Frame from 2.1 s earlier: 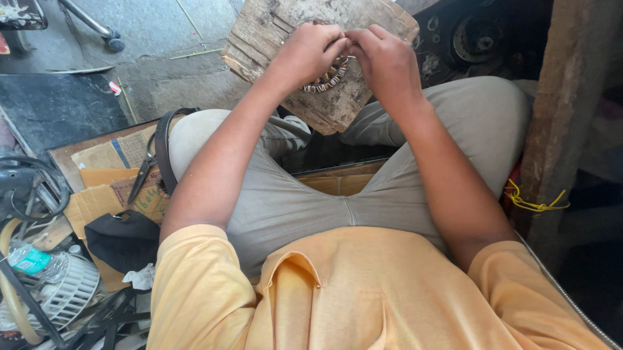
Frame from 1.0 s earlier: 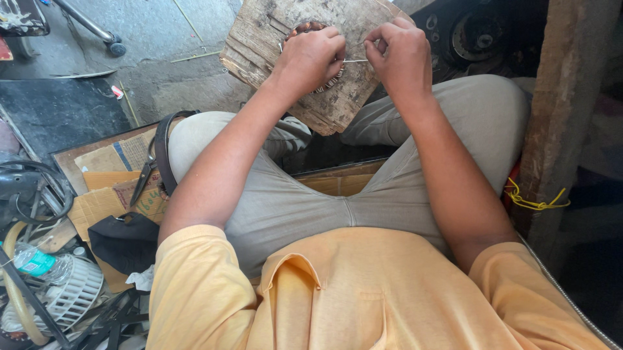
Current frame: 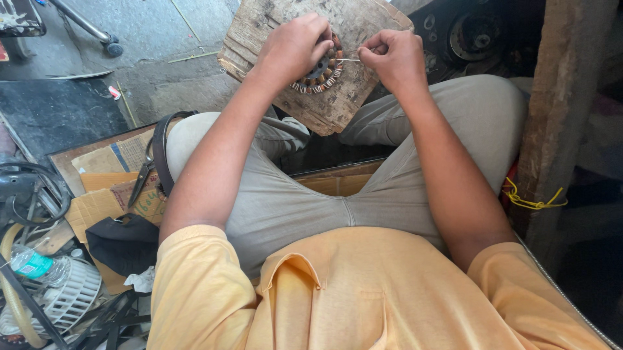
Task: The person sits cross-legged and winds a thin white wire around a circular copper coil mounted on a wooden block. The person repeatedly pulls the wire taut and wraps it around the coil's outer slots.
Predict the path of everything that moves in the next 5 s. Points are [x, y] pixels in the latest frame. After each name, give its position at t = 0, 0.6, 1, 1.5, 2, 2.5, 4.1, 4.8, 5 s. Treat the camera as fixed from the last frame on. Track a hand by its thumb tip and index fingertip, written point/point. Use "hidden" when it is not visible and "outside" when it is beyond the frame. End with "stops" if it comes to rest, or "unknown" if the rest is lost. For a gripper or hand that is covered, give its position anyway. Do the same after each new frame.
thin white wire: [349, 60] [347, 59] [348, 59] [349, 60] [349, 61] [346, 60] [296, 47] [351, 52] [277, 40]
left hand: [329, 44]/[323, 36] [330, 52]/[326, 45] [330, 55]/[328, 47] [331, 63]/[331, 52] [334, 67]/[332, 51] [331, 62]/[330, 56] outside [316, 63]/[317, 54] [181, 17]/[184, 13]
right hand: [362, 50]/[367, 45] [358, 50]/[355, 46] [357, 46]/[353, 41] [355, 44]/[352, 39] [351, 48]/[352, 45] [351, 54]/[353, 50] [373, 36]/[382, 37] [366, 33]/[365, 43] [365, 37]/[368, 46]

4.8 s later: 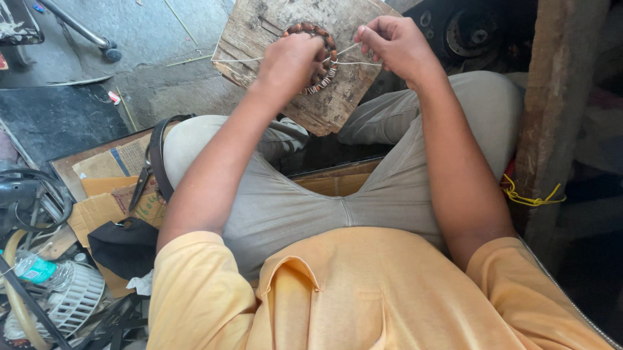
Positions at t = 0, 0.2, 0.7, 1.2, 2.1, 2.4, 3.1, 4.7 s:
thin white wire: [346, 52] [271, 41] [277, 59] [323, 62] [218, 55] [218, 51] [219, 45] [384, 31]
left hand: [311, 63]/[311, 54] [174, 19]/[178, 16] outside [292, 76]/[296, 71] [103, 68]/[105, 68] [98, 58]/[103, 61] [98, 50]/[102, 57] [311, 22]/[303, 20]
right hand: [360, 33]/[359, 43] [359, 36]/[362, 46] [355, 43]/[359, 43] [360, 39]/[360, 40] [338, 51]/[340, 46] [339, 61]/[340, 52] [340, 61]/[340, 53] unknown

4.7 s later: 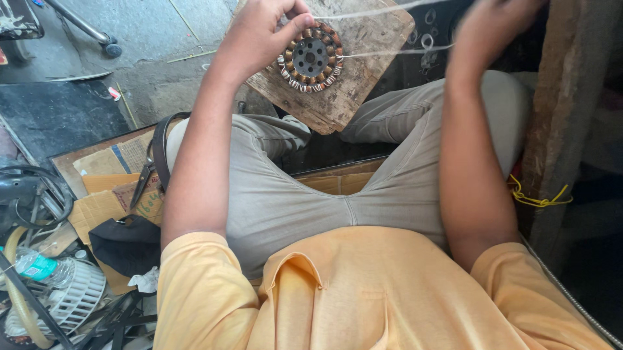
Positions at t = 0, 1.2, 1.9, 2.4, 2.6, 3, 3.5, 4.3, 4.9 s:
thin white wire: [389, 29] [370, 36] [376, 19] [401, 29] [403, 26] [350, 58] stops
left hand: [315, 19]/[307, 17] [331, 33]/[326, 40] [318, 36]/[322, 39] [333, 50]/[332, 60] [336, 48]/[331, 58] [329, 36]/[324, 33] [339, 39]/[334, 34] [340, 66]/[333, 50] [332, 33]/[318, 40]

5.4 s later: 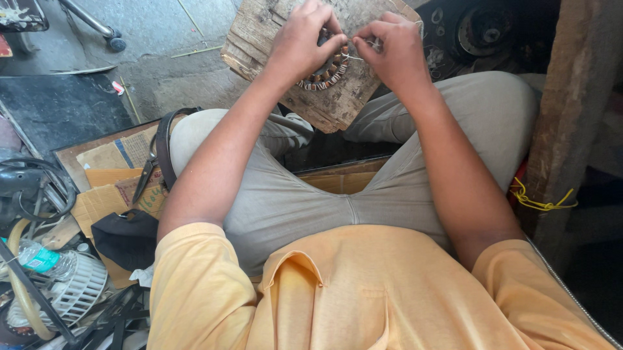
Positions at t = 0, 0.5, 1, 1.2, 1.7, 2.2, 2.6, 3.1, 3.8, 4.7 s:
thin white wire: [353, 57] [349, 62] [349, 65] [348, 65] [348, 65] [346, 63] [346, 64] [346, 63] [345, 65] [259, 80]
left hand: [344, 43]/[330, 26] [326, 91]/[339, 20] [326, 95]/[342, 23] [330, 92]/[341, 25] [327, 56]/[335, 44] [333, 52]/[335, 47] [334, 51]/[335, 45] [335, 52]/[336, 45] [335, 50]/[330, 44] unknown
right hand: [356, 42]/[360, 37] [360, 56]/[363, 49] [360, 70]/[360, 61] [356, 69]/[357, 60] [356, 65]/[358, 58] [352, 64]/[355, 59] stops

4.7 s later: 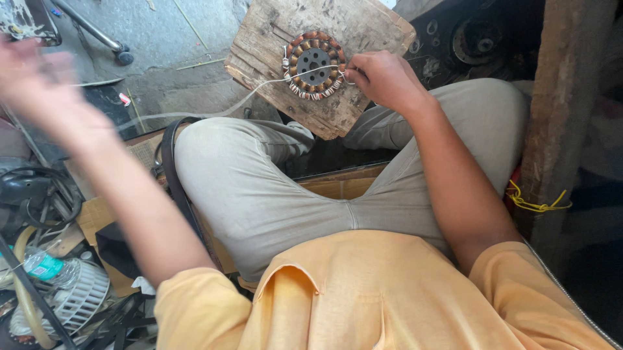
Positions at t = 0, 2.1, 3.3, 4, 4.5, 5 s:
thin white wire: [258, 87] [248, 114] [331, 68] [320, 61] [316, 75] [324, 72]
right hand: [347, 72]/[354, 70] [351, 72]/[356, 66] [350, 68]/[356, 65] [348, 59]/[347, 57] [344, 61]/[346, 59] [337, 65]/[335, 54]

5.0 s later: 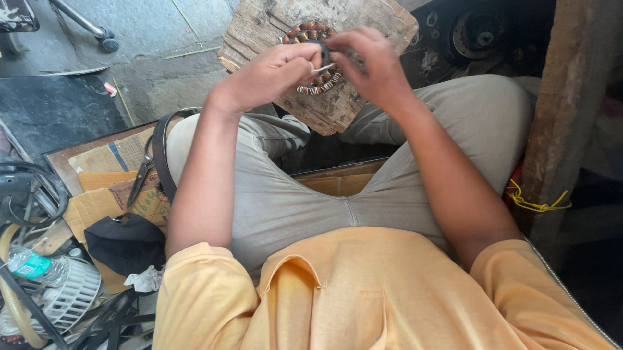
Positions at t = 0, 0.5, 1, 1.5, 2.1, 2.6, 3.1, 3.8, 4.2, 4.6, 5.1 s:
thin white wire: [324, 67] [358, 13] [346, 29] [384, 44] [339, 46] [400, 40] [397, 40] [363, 65] [344, 58] [351, 61] [355, 63]
left hand: [311, 65]/[304, 78] [292, 10]/[290, 21] [338, 26]/[327, 33] [339, 38]/[329, 45] [335, 40]/[327, 46] [337, 36]/[329, 46] [341, 44]/[331, 50] [327, 40]/[318, 48] [336, 41]/[332, 60] [336, 37]/[330, 58] [335, 56]/[330, 49]
right hand: [337, 60]/[335, 48] [413, 10]/[405, 13] [364, 38]/[362, 50] [349, 49]/[345, 51] [351, 42]/[352, 46] [354, 34]/[357, 39] [350, 43]/[345, 20] [375, 27]/[383, 18] [344, 49]/[335, 34] [349, 39]/[349, 35] [361, 45]/[371, 43]

